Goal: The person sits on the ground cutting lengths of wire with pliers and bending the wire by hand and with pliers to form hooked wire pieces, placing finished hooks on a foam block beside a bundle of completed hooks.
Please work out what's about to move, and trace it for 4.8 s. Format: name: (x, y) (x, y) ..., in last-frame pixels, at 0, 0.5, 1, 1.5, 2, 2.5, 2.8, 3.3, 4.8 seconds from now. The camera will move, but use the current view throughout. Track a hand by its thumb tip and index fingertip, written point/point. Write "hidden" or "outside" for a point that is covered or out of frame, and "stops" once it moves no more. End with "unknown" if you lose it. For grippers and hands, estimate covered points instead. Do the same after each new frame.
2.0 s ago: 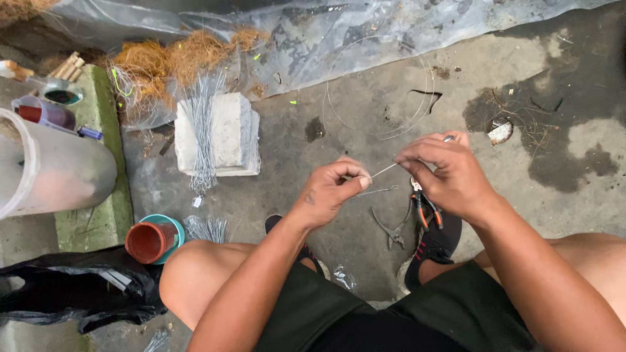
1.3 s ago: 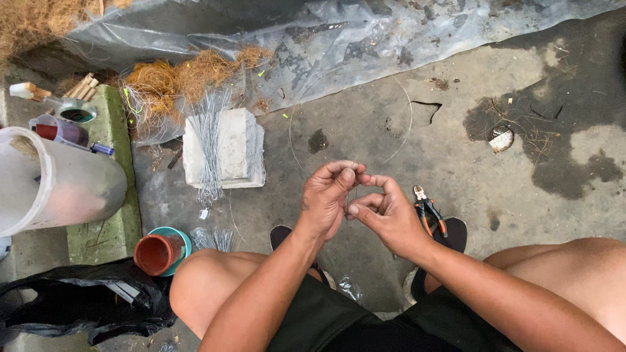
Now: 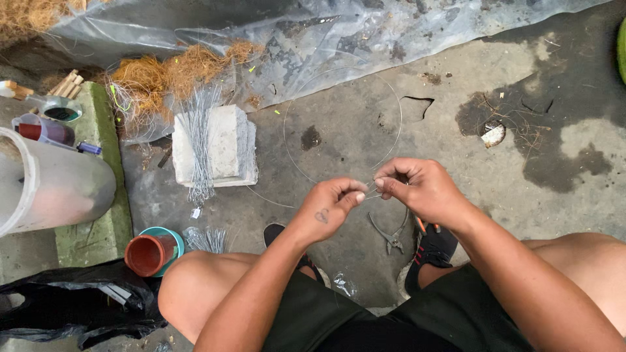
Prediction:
long thin coiled wire: (342, 142) (345, 141) (345, 136) (346, 138) (346, 138) (345, 136) (345, 135) (346, 137) (369, 147)
left hand: (363, 197)/(364, 193) (366, 200)/(354, 197) (367, 196)/(359, 193) (366, 205)/(356, 202) (364, 198)/(353, 196) (363, 198)/(352, 196) (362, 201)/(353, 200) (356, 199)/(358, 196) (374, 207)/(370, 206)
right hand: (378, 183)/(375, 184) (378, 181)/(374, 181) (378, 177)/(374, 175) (375, 182)/(375, 188) (370, 182)/(369, 187) (369, 182)/(373, 189) (368, 186)/(372, 192) (372, 185)/(378, 194) (390, 208)/(381, 198)

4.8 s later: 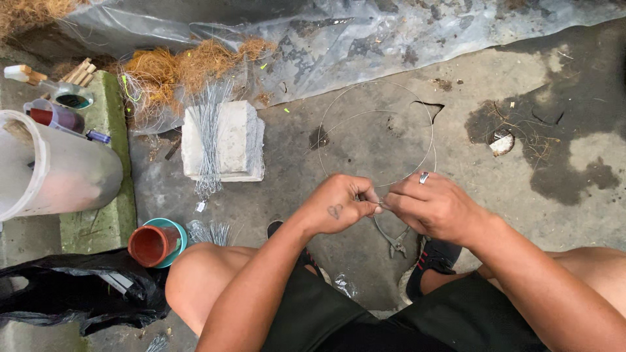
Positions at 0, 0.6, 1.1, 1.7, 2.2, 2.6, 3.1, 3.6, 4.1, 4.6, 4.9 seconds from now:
long thin coiled wire: (378, 149) (376, 157) (392, 156) (389, 154) (389, 154) (368, 160) (365, 164) (373, 161) (368, 160) (369, 170) (366, 170)
left hand: (379, 209)/(376, 208) (380, 190)/(379, 182) (372, 180)/(373, 174) (356, 172)/(357, 175) (362, 178)/(361, 179) (362, 182)/(359, 182) (366, 187)/(363, 187) (307, 149)/(311, 153) (260, 135)/(268, 145) (201, 130)/(211, 140) (195, 136)/(204, 143)
right hand: (396, 210)/(388, 201) (393, 182)/(396, 187) (381, 177)/(376, 173) (363, 190)/(359, 178) (370, 191)/(369, 176) (371, 193)/(363, 191) (374, 195)/(370, 198) (361, 210)/(357, 218) (355, 228)/(351, 236) (360, 225)/(358, 231) (369, 208)/(370, 217)

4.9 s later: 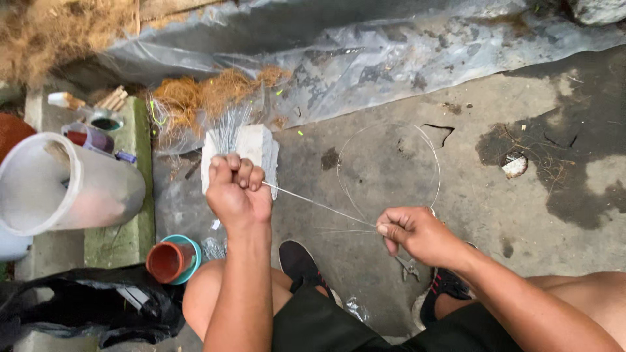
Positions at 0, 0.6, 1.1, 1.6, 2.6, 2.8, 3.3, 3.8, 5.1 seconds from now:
long thin coiled wire: (377, 191) (389, 185) (391, 187) (390, 189) (389, 181) (389, 181) (388, 182) (388, 182) (369, 184)
left hand: (215, 157)/(223, 164) (319, 193)/(318, 166) (325, 221)/(334, 217) (353, 229)/(358, 227) (371, 221)/(377, 218) (372, 222)/(378, 218) (382, 220)/(385, 216) (379, 221)/(383, 222) (311, 151)/(313, 153)
right hand: (380, 228)/(381, 236) (407, 212)/(412, 216) (441, 214)/(443, 212) (424, 221)/(425, 220) (403, 216)/(402, 208) (404, 216)/(406, 210) (402, 216)/(403, 210) (401, 212)/(406, 207) (359, 214)/(355, 209)

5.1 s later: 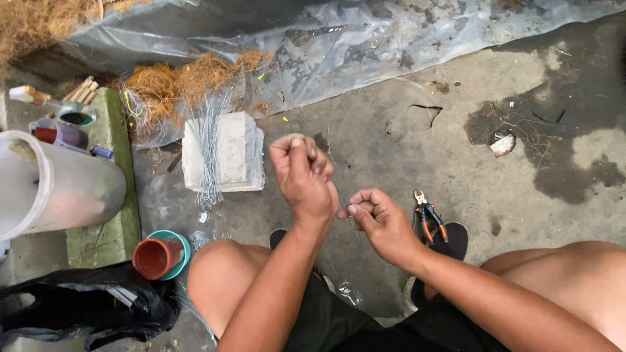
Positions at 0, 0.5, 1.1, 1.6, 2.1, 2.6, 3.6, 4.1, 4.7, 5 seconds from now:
long thin coiled wire: (357, 171) (352, 161) (346, 177) (346, 162) (362, 174) (366, 178) (358, 171) (336, 149) (343, 148) (345, 148)
orange and black cutting pliers: (427, 215) (427, 215) (427, 215) hidden hidden hidden (422, 207) (385, 170) stops
left hand: (295, 140)/(297, 142) (270, 130)/(274, 131) (195, 147)/(199, 157) (191, 148)/(188, 141) (358, 208)/(364, 202) (370, 208)/(370, 204) (347, 180)/(342, 183) (322, 162)/(322, 161) stops
right hand: (348, 203)/(344, 197) (348, 216)/(338, 216) (361, 223)/(358, 230) (375, 200)/(375, 200) (384, 203)/(388, 201) (392, 200)/(398, 202) (418, 222)/(435, 202) (386, 201)/(371, 179) (380, 204)/(371, 190) (385, 202)/(375, 188)

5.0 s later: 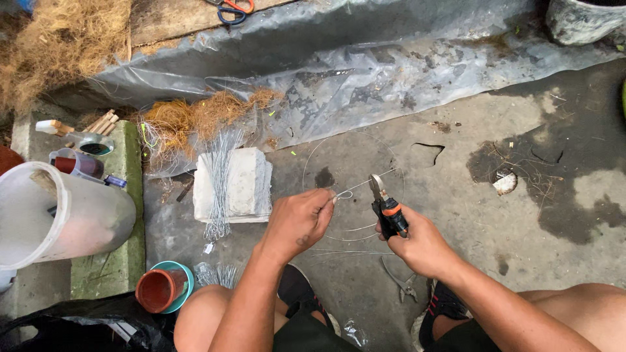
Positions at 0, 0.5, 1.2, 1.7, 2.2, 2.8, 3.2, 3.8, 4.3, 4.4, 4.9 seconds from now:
long thin coiled wire: (352, 186) (354, 186) (363, 183) stops
orange and black cutting pliers: (387, 208) (390, 209) (430, 248) (435, 266) stops
left hand: (331, 203)/(332, 198) (332, 205)/(333, 200) (350, 196)/(356, 198) (374, 210)/(381, 221) (369, 214)/(372, 217) (370, 215)/(373, 210) (361, 211)/(363, 201) (380, 236)/(385, 231) (387, 244)/(391, 243) (384, 241)/(388, 239) (370, 224)/(377, 230)
right hand: (391, 238)/(381, 224) (390, 237)/(382, 224) (409, 247)/(431, 240) (376, 203)/(374, 204) (378, 201)/(376, 201) (388, 208)/(391, 195) (380, 213)/(380, 206) (396, 214)/(382, 213) (393, 211)/(387, 217) (388, 205)/(382, 210) (378, 206)/(368, 194)

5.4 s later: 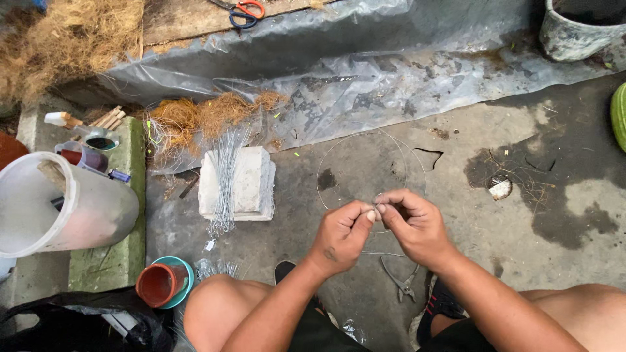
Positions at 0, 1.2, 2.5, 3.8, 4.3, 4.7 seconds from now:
left hand: (372, 215)/(377, 216) (369, 228)/(366, 231) (373, 251)/(378, 243) (360, 220)/(359, 220) (366, 226)/(367, 223) (375, 247)/(373, 245)
right hand: (382, 209)/(377, 203) (398, 219)/(393, 217) (378, 221)/(384, 220) (380, 221)/(385, 220) (387, 231)/(386, 228) (390, 231)/(393, 226)

